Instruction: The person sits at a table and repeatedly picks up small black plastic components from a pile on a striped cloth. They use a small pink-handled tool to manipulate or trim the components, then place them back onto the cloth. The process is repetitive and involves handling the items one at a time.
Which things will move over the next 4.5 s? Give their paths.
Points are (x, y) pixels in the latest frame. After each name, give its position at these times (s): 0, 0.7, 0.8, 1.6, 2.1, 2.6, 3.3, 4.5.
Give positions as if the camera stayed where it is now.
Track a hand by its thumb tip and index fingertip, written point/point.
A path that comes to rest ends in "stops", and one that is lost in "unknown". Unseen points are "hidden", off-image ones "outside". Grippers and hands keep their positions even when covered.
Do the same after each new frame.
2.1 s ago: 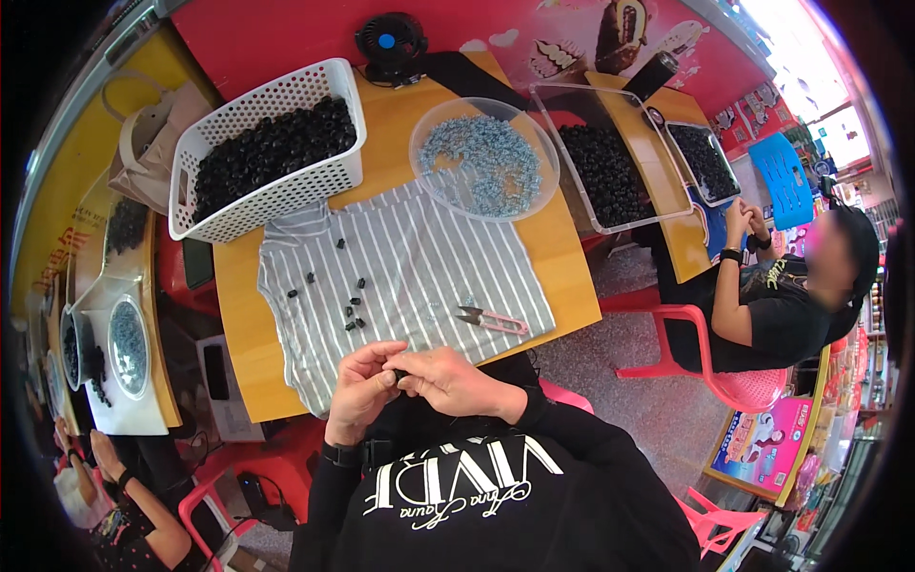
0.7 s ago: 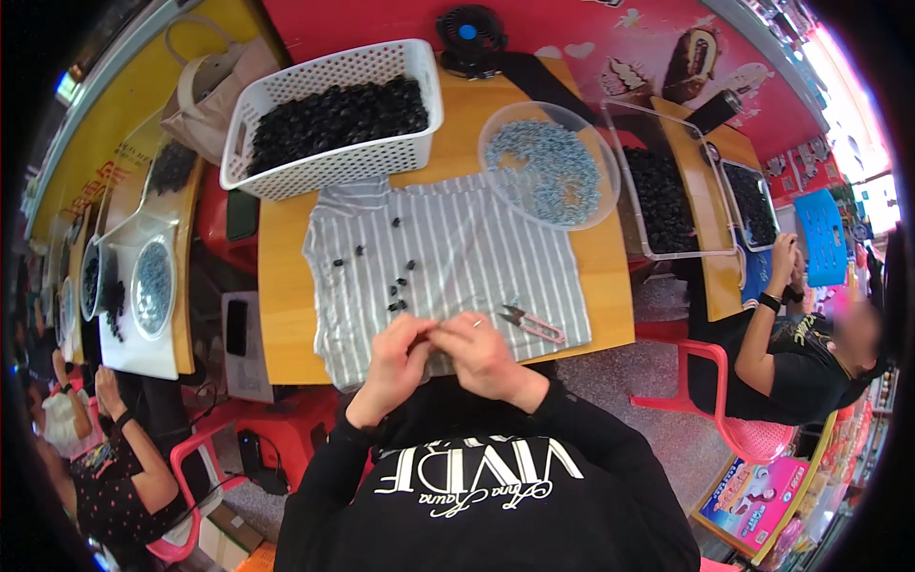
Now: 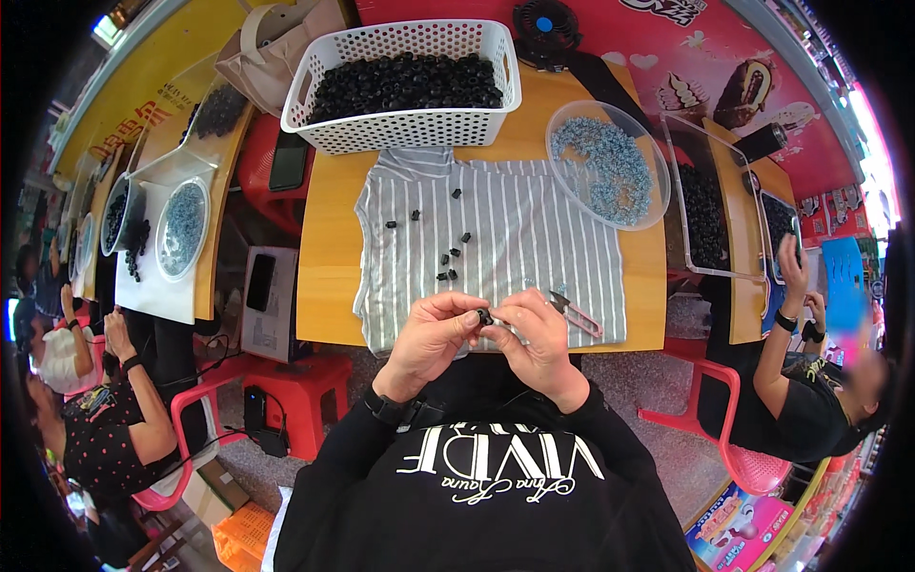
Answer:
left hand: (469, 315)/(481, 302) (476, 325)/(482, 315) (476, 324)/(482, 313) (466, 329)/(483, 308) (476, 317)/(485, 284) (481, 349)/(495, 316) (401, 262)/(407, 241) (426, 83)/(424, 65)
right hand: (486, 332)/(494, 312) (488, 338)/(496, 337) (484, 337)/(493, 334) (483, 338)/(484, 311) (484, 335)/(483, 297) (481, 365)/(479, 345) (673, 255)/(678, 238) (586, 297)/(586, 290)

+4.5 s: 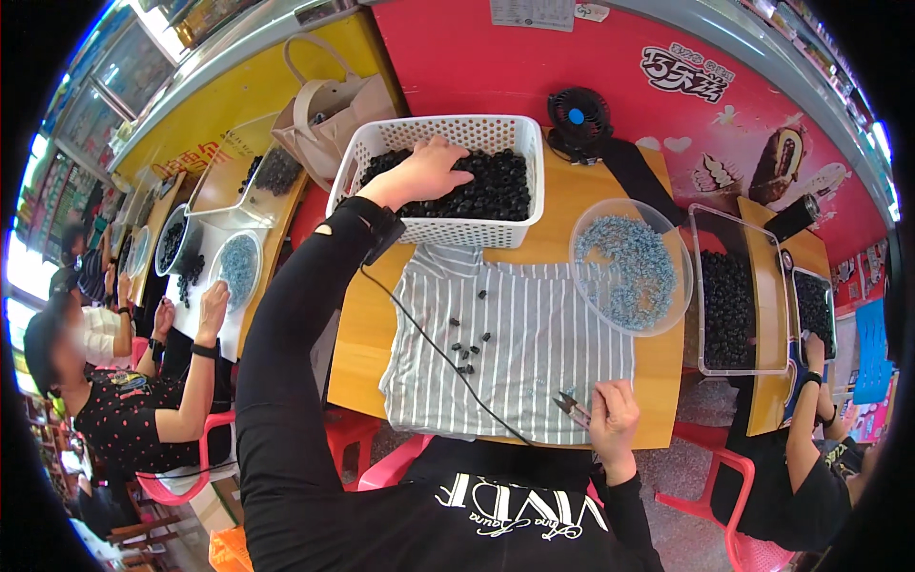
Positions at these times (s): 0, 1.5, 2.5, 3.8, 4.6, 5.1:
handful of black plastic parts: hidden (472, 203) (482, 304) (466, 319) (466, 319) hidden
handful of black plastic parts: hidden hidden hidden (467, 205) (486, 299) (482, 297)
left hand: (465, 179)/(465, 159) (486, 225)/(484, 224) (486, 318)/(493, 293) (487, 200)/(478, 195) (496, 317)/(490, 310) (470, 376)/(489, 328)

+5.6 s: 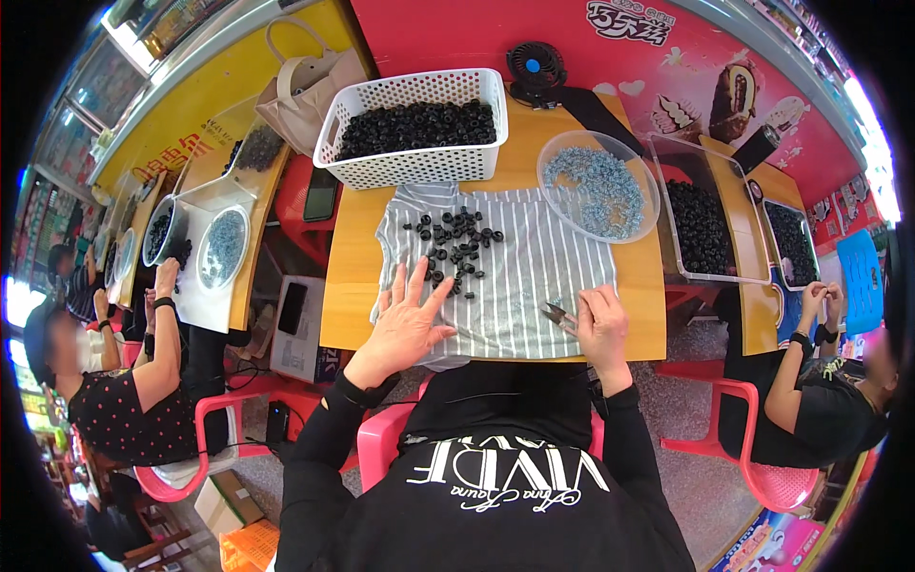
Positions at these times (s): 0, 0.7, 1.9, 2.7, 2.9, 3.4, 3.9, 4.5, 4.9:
small black plastic wheel: hidden hidden hidden (476, 321) (481, 323) (467, 322) (452, 321) (447, 319) (486, 314)
tiny black plastic insert: hidden hidden hidden hidden hidden hidden hidden (480, 319) (512, 325)
left hand: (450, 335)/(451, 283) (459, 301)/(462, 268) (420, 287)/(424, 272) (464, 317)/(470, 313) (472, 318)/(477, 314) (495, 338)/(500, 333) (443, 317)/(459, 311) (429, 314)/(445, 307) (473, 313)/(489, 300)
right hand: (584, 303)/(583, 298) (587, 303)/(587, 299) (677, 442)/(675, 442) (524, 316)/(526, 316) (506, 335)/(512, 332) (509, 345)/(513, 342) (500, 325)/(500, 319) (483, 326)/(486, 324) (517, 331)/(518, 324)

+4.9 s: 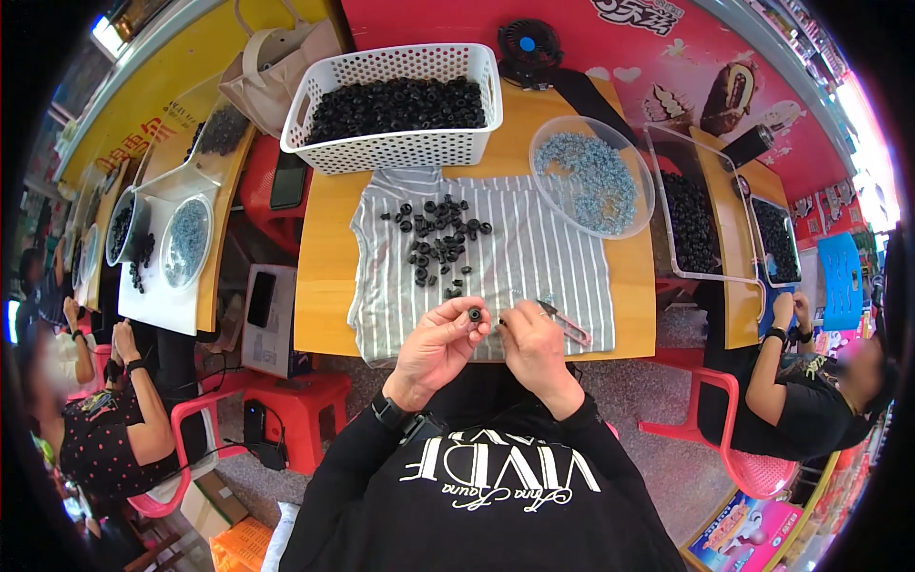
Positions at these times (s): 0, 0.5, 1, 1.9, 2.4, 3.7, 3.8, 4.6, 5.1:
small black plastic wheel: (475, 315) (503, 317) (507, 321) (508, 325) (503, 331) (501, 341) (502, 340) hidden hidden
tiny black plastic insert: (500, 323) (520, 320) (515, 323) hidden hidden hidden hidden hidden hidden
left hand: (461, 314)/(478, 299) (492, 316)/(507, 306) (493, 319)/(508, 309) (496, 322)/(506, 313) (495, 332)/(502, 326) (493, 337)/(505, 309) (491, 340)/(504, 317) (490, 359)/(503, 341) outside
right hand: (505, 329)/(507, 323) (523, 327)/(523, 317) (521, 327)/(521, 321) (517, 328)/(519, 324) (501, 342)/(512, 334) (492, 355)/(495, 325) (493, 357)/(497, 328) (496, 371)/(496, 356) (705, 253)/(727, 224)

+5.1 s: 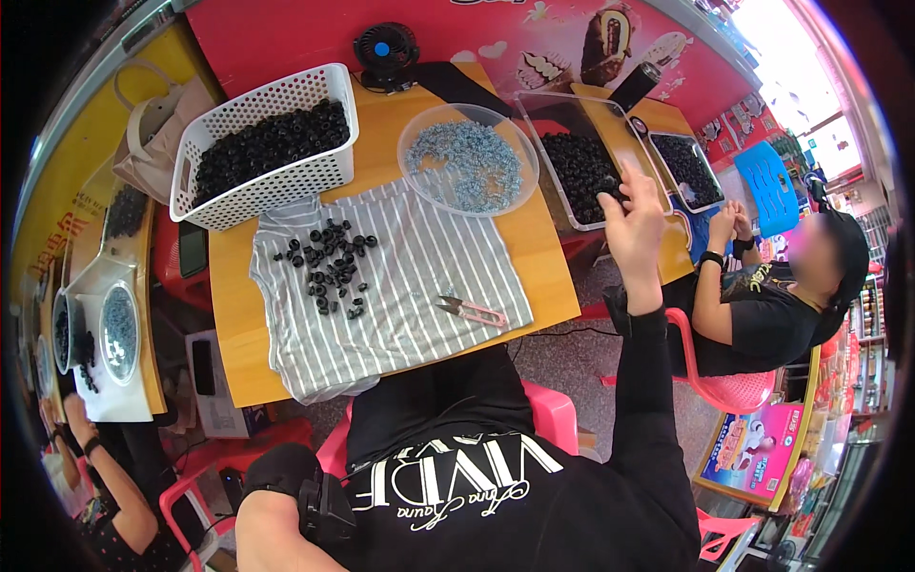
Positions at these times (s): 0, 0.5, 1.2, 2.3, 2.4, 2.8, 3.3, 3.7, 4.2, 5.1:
small black plastic wheel: hidden hidden hidden hidden hidden (310, 297) (400, 321) (409, 327) (405, 327) (351, 328)
left hand: outside outside (355, 319)/(351, 308) (324, 300)/(320, 285) (325, 301)/(322, 286) (325, 301)/(322, 287) (387, 324)/(397, 305) (399, 326)/(409, 315) (396, 329)/(406, 317) (340, 331)/(351, 316)
right hand: (602, 203)/(617, 168) (694, 476)/(641, 475) (601, 334)/(554, 339) (435, 309)/(430, 295) (434, 307)/(427, 292) (434, 314)/(429, 305) (434, 315)/(431, 309) (419, 331)/(414, 320) (410, 333)/(411, 325) (392, 322)/(394, 317)

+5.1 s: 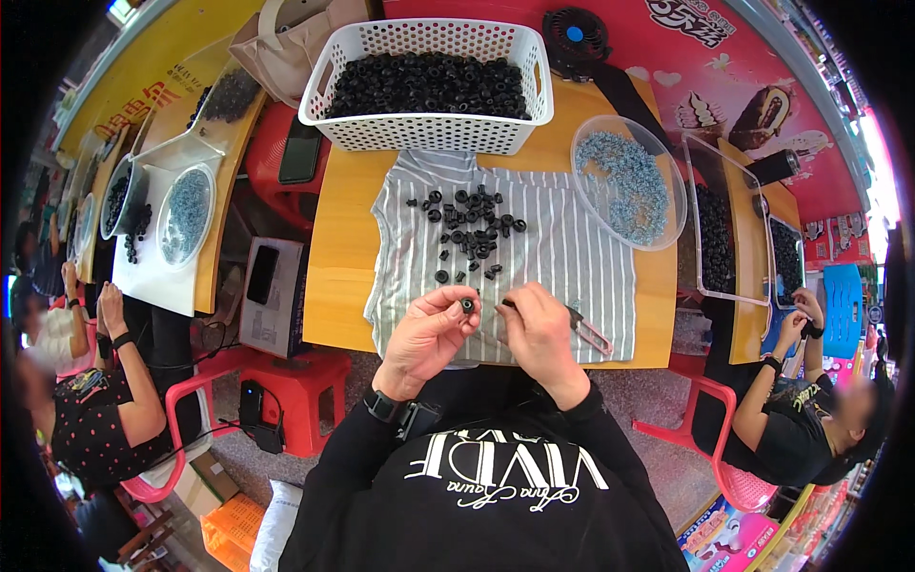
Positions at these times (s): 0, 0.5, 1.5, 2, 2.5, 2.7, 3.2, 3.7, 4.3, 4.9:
small black plastic wheel: (467, 305) (510, 313) (525, 318) (526, 323) (526, 326) (525, 331) (525, 334) (522, 334) hidden hidden
tiny black plastic insert: (506, 302) (535, 312) (538, 326) (535, 326) hidden hidden hidden hidden hidden hidden
left hand: (455, 304)/(471, 293) (499, 310)/(516, 303) (514, 316)/(528, 307) (512, 322)/(525, 310) (513, 326)/(524, 312) (512, 329)/(525, 318) (513, 333)/(525, 325) (514, 337)/(524, 330) (504, 340)/(512, 330) (504, 346)/(521, 321)
right hand: (506, 310)/(511, 307) (537, 320)/(536, 309) (542, 330)/(546, 323) (535, 331)/(541, 327) (530, 333)/(539, 329) (527, 339)/(537, 334) (516, 349)/(534, 343) (515, 345)/(529, 344) (522, 340)/(523, 326) (518, 342)/(518, 322)

